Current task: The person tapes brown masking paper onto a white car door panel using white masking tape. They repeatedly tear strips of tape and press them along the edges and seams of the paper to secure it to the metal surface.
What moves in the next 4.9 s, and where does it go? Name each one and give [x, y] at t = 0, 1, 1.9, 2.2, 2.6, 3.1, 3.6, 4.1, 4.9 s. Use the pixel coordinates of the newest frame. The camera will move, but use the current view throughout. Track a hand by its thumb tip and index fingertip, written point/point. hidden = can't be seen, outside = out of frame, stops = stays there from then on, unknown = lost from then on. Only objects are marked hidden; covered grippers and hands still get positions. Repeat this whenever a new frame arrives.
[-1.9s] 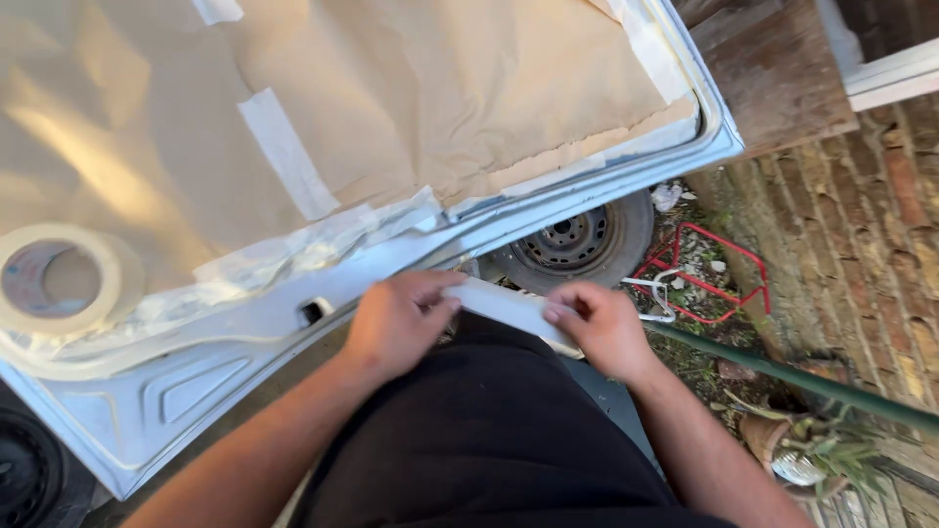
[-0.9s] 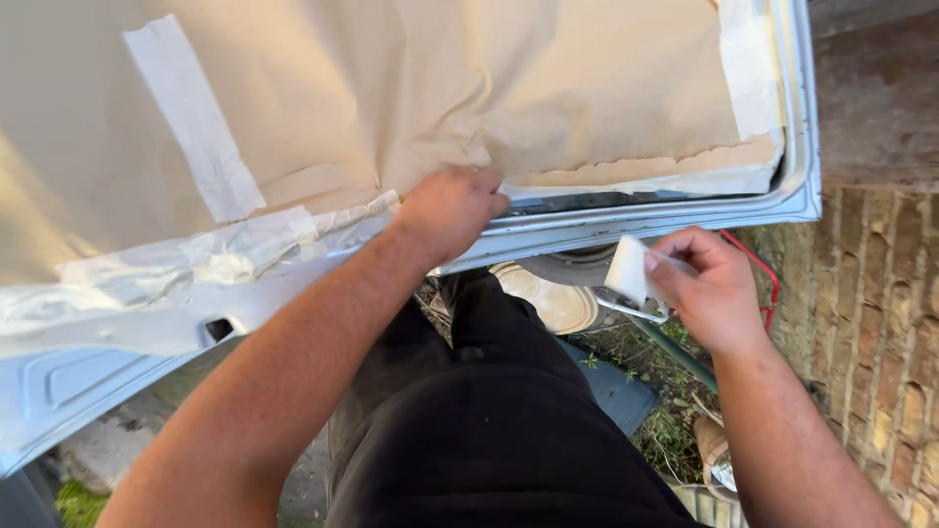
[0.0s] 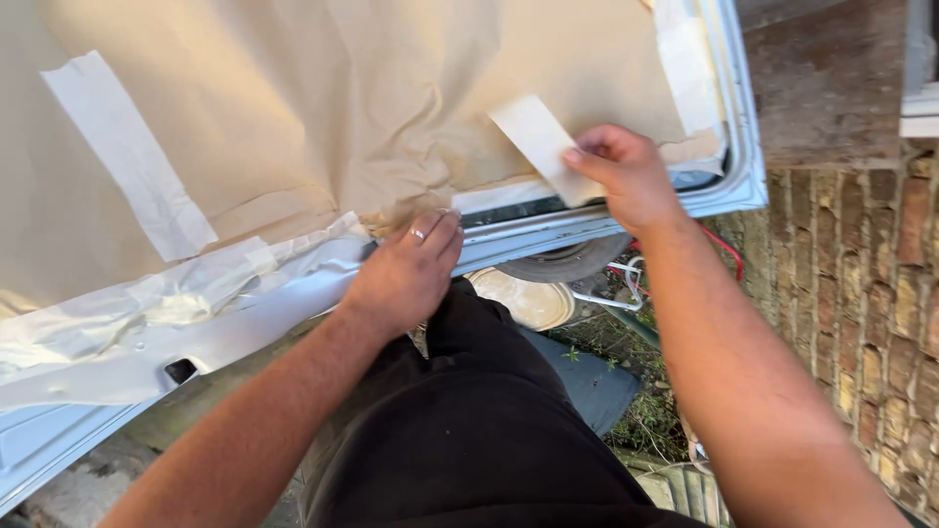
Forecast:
long strip of white masking tape: [543, 147] [456, 216] [476, 210] [722, 213] [689, 234] [647, 239] [542, 276] [683, 362] [674, 379]
left hand: [446, 257]/[459, 226] [403, 237]/[404, 230] [432, 244]/[406, 199] [495, 276]/[482, 245] [502, 249]/[500, 235] [471, 276]/[455, 251] [404, 304]/[393, 266] [459, 285]/[446, 250] [493, 284]/[501, 252]
right hand: [567, 156]/[575, 145] [505, 220]/[498, 193] [536, 193]/[544, 179] [745, 202]/[746, 179] [719, 213]/[732, 200] [680, 236]/[687, 208] [569, 253]/[571, 244] [726, 391]/[718, 385] [707, 407]/[702, 405]

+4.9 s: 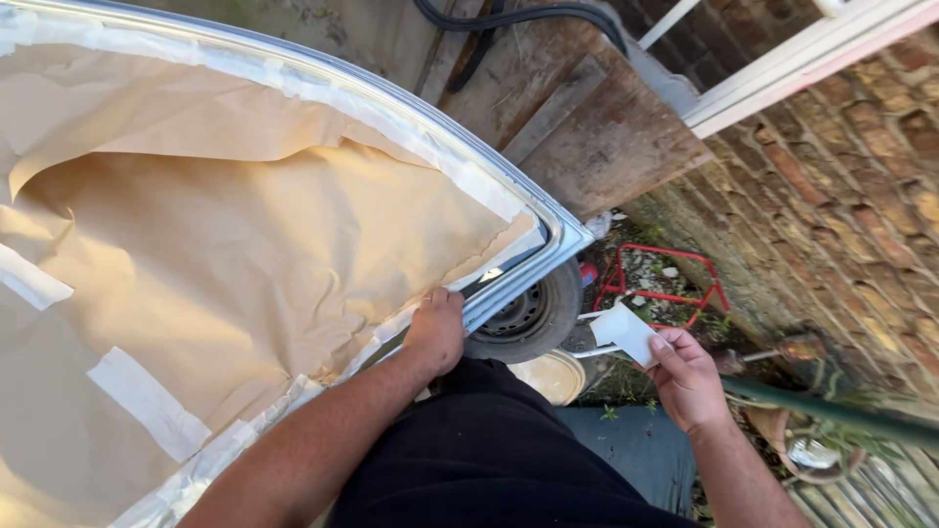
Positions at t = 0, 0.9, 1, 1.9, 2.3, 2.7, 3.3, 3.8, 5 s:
long strip of white masking tape: [627, 331] [610, 273] [574, 280] [395, 306] [393, 309] [436, 323] [605, 292] [616, 335] [546, 239]
left hand: [462, 331]/[457, 306] [439, 336]/[428, 322] [441, 339]/[431, 324] [354, 338]/[354, 323] [364, 352]/[356, 337] [396, 359]/[391, 349] [515, 277]/[519, 267] [527, 229]/[533, 205] [506, 215]/[510, 210]
right hand: [660, 339]/[658, 340] [640, 270]/[640, 269] [604, 272]/[605, 268] [431, 291]/[420, 272] [426, 296]/[417, 272] [474, 308]/[469, 284] [647, 283]/[646, 271] [663, 334]/[665, 320] [591, 257]/[601, 256]

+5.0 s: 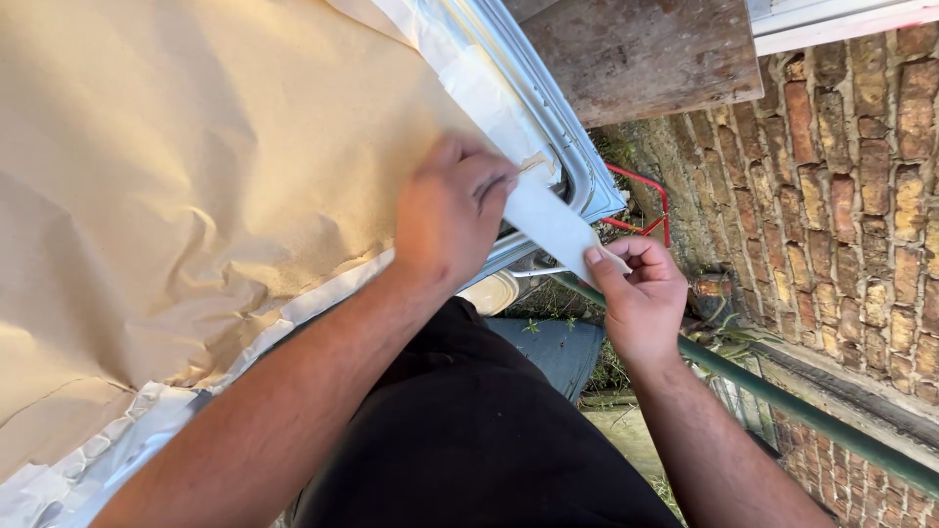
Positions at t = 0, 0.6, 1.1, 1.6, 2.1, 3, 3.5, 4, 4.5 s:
long strip of white masking tape: [552, 224] [560, 212] [560, 215] [558, 215] [554, 207] [554, 205] [553, 203] [549, 212] [555, 202]
left hand: [506, 184]/[513, 175] [526, 152]/[520, 146] [532, 148]/[523, 142] [532, 159]/[530, 156] [506, 207]/[526, 142] [506, 203]/[532, 150] [507, 193]/[535, 161] [504, 190]/[536, 169] [503, 192]/[542, 168]
right hand: [600, 255]/[612, 256] [594, 251]/[607, 263] [593, 252]/[607, 264] [594, 251]/[607, 262] [590, 253]/[606, 264] [593, 234]/[603, 251] [590, 226]/[595, 237] [560, 252]/[597, 208] [594, 250]/[575, 217]

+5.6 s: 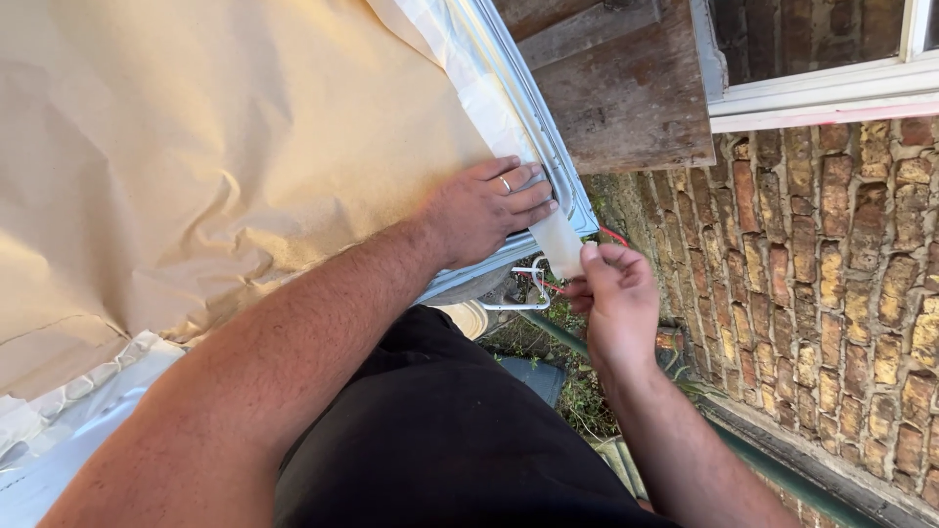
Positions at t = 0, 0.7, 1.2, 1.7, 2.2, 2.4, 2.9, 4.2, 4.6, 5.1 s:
long strip of white masking tape: [556, 239] [545, 236] [541, 220] [530, 166] [538, 182] [534, 184] [537, 210] [544, 195] [541, 219] [530, 195]
short piece of white masking tape: hidden hidden hidden [469, 354] [519, 370] [531, 369] [532, 382] [551, 324] [551, 332] [523, 348]
left hand: [500, 225]/[545, 203] [502, 223]/[542, 200] [502, 223]/[543, 204] [507, 238]/[544, 212] [505, 233]/[543, 211] [549, 246]/[546, 218] [533, 215]/[523, 211] [536, 228]/[535, 221] [529, 209]/[529, 216] [503, 332]/[502, 326]
right hand: [585, 253]/[588, 252] [553, 218]/[554, 244] [540, 228]/[554, 246] [482, 350]/[484, 355] [530, 365]/[535, 382] [540, 362]/[546, 384] [541, 371]/[544, 394] [540, 344]/[545, 307] [541, 347]/[547, 311] [513, 373]/[507, 338]

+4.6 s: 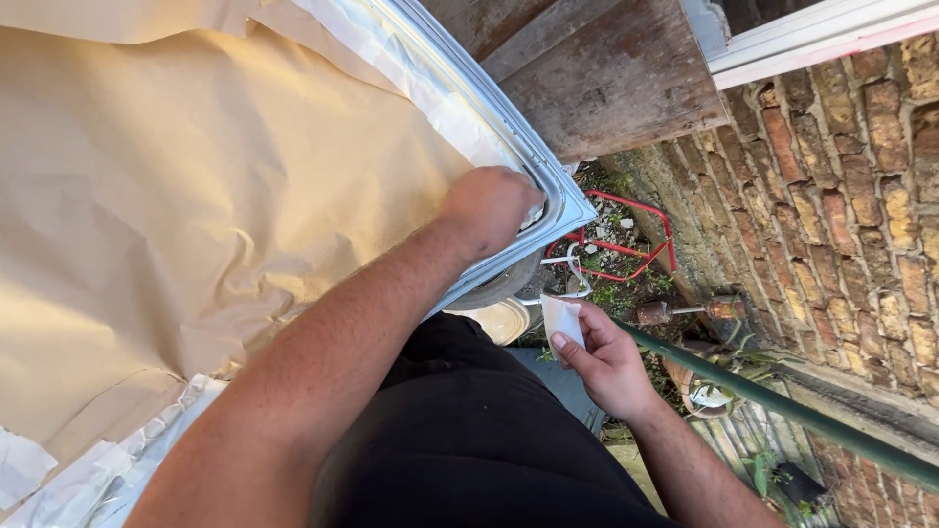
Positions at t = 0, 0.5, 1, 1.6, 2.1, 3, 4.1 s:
long strip of white masking tape: [530, 214] [510, 195] [510, 195] hidden hidden hidden hidden
short piece of white masking tape: [562, 323] [531, 342] [527, 330] [517, 216] [513, 204] stops
left hand: [518, 208]/[520, 214] [507, 330]/[506, 324] [508, 325]/[506, 287] [502, 205]/[502, 205] [503, 181]/[498, 182] [501, 177]/[499, 178] [501, 173]/[495, 179]
right hand: [554, 338]/[555, 303] [527, 368]/[515, 335] [516, 360]/[503, 297] [529, 232]/[537, 235] [532, 211]/[537, 211] stops

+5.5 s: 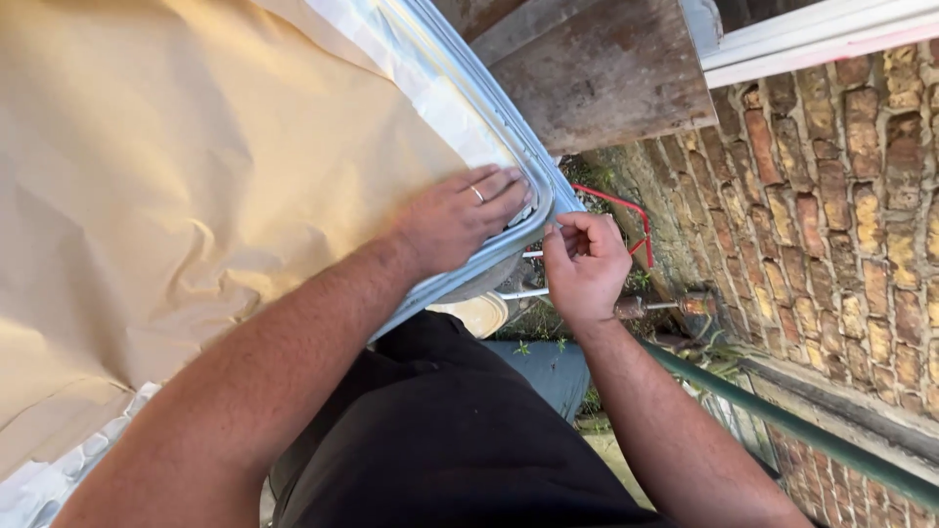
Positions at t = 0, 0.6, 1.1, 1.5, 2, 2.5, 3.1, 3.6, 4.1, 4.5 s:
left hand: [499, 219]/[522, 196] [497, 221]/[519, 201] [493, 222]/[516, 183] [489, 226]/[507, 179] [484, 226]/[517, 199] [482, 225]/[516, 206] [510, 219]/[526, 203] [515, 216]/[524, 206] [504, 214]/[519, 198] [501, 215]/[523, 195]
right hand: [554, 228]/[559, 222] [548, 206]/[564, 192] [544, 203]/[562, 192] [549, 207]/[565, 195] [536, 216]/[560, 197] [541, 225]/[556, 197] [544, 211]/[561, 198] [536, 209]/[559, 197] [541, 211]/[561, 199] [544, 204]/[561, 198]

